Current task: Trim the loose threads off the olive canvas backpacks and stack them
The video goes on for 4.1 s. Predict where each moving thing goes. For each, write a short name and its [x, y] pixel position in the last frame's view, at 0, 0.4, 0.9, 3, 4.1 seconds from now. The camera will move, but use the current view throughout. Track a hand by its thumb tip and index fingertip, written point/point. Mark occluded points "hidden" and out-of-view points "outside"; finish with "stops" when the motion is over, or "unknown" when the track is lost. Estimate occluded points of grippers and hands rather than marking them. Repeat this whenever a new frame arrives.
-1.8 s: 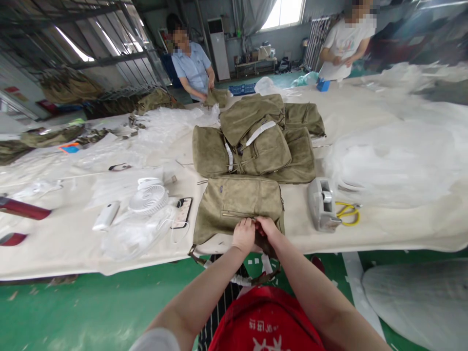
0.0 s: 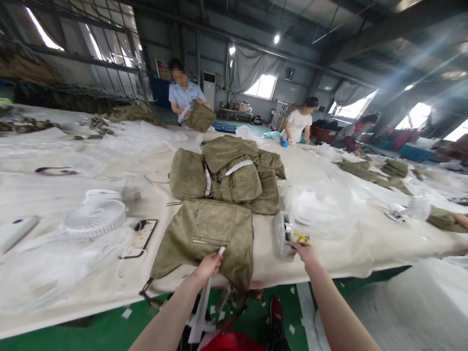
white foam strip: [204, 297] [204, 297] hidden hidden [204, 310]
right hand: [292, 242]/[291, 247] [294, 257]/[292, 261] [272, 264]/[270, 269] unknown

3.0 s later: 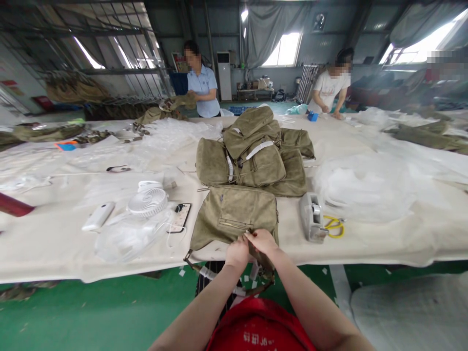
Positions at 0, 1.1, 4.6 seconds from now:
left hand: [244, 245]/[245, 241] [243, 242]/[240, 246] [206, 234]/[204, 226]

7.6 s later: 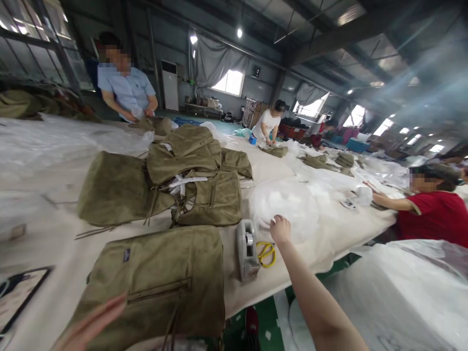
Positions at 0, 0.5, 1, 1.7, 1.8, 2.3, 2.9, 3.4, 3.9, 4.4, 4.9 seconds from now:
olive canvas backpack: hidden [141, 306] [160, 295] [161, 297] [164, 294] [157, 300] [155, 303] [156, 300] [160, 294] [162, 288] [162, 287]
right hand: [271, 224]/[270, 221] outside outside outside outside outside outside outside [166, 324]/[161, 335] [182, 306]/[186, 297] [192, 298]/[187, 291]

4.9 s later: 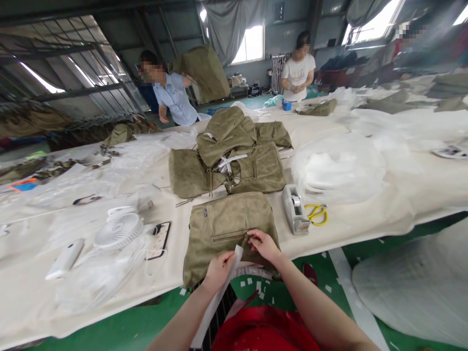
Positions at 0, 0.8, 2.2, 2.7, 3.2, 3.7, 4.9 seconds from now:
white foam strip: [222, 291] [228, 278] [235, 268] [241, 240] [235, 256] [227, 275] [228, 277]
left hand: [235, 255]/[238, 257] [241, 245]/[244, 249] [245, 234]/[246, 237] [240, 239]/[241, 241] [244, 243]/[245, 244] [247, 244]/[248, 248] [242, 244]/[245, 249]
right hand: [252, 240]/[248, 236] [249, 241]/[245, 238] [250, 235]/[249, 242] [243, 237]/[246, 245] [244, 234]/[249, 245] [244, 235]/[250, 247] unknown

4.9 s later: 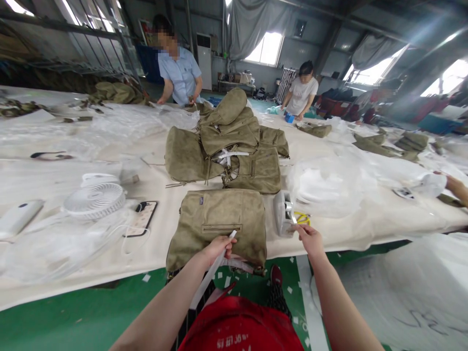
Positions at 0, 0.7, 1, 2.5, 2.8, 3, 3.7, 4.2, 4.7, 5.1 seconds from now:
white foam strip: [215, 266] [213, 271] [211, 267] [214, 280] [216, 283] [213, 280] [233, 239] [209, 283] [224, 272] [227, 270]
left hand: [234, 236]/[234, 241] [235, 236]/[233, 243] [234, 238]/[232, 243] [235, 241]/[232, 246] [235, 241]/[236, 246] [230, 238]/[235, 245] [229, 246]/[229, 246] [233, 246]/[231, 250] [214, 244]/[226, 255] [210, 247]/[221, 256]

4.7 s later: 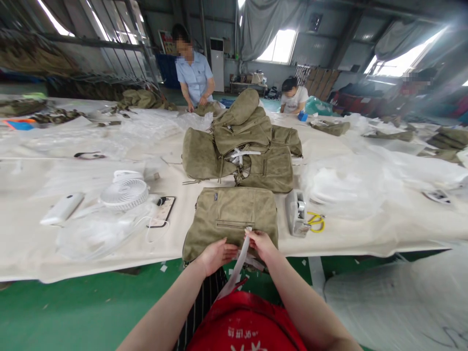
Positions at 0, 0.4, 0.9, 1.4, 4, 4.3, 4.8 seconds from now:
olive canvas backpack: [233, 222] [233, 222] [232, 223] [231, 223] [223, 209] stops
white foam strip: [237, 265] [239, 264] [240, 264] [240, 264] [231, 222] [220, 241] [220, 241]
white foam strip: hidden hidden hidden hidden [284, 214] [233, 265] [205, 277]
left hand: [227, 238]/[238, 249] [224, 240]/[234, 250] [226, 240]/[235, 250] [235, 244]/[239, 251] [231, 225]/[242, 238] [251, 234]/[251, 238] [213, 249]/[209, 260]
right hand: [246, 230]/[247, 235] [246, 229]/[250, 234] [252, 238]/[254, 243] [278, 270]/[278, 276] [286, 229]/[281, 225] [244, 276]/[234, 271] [242, 253]/[241, 257]

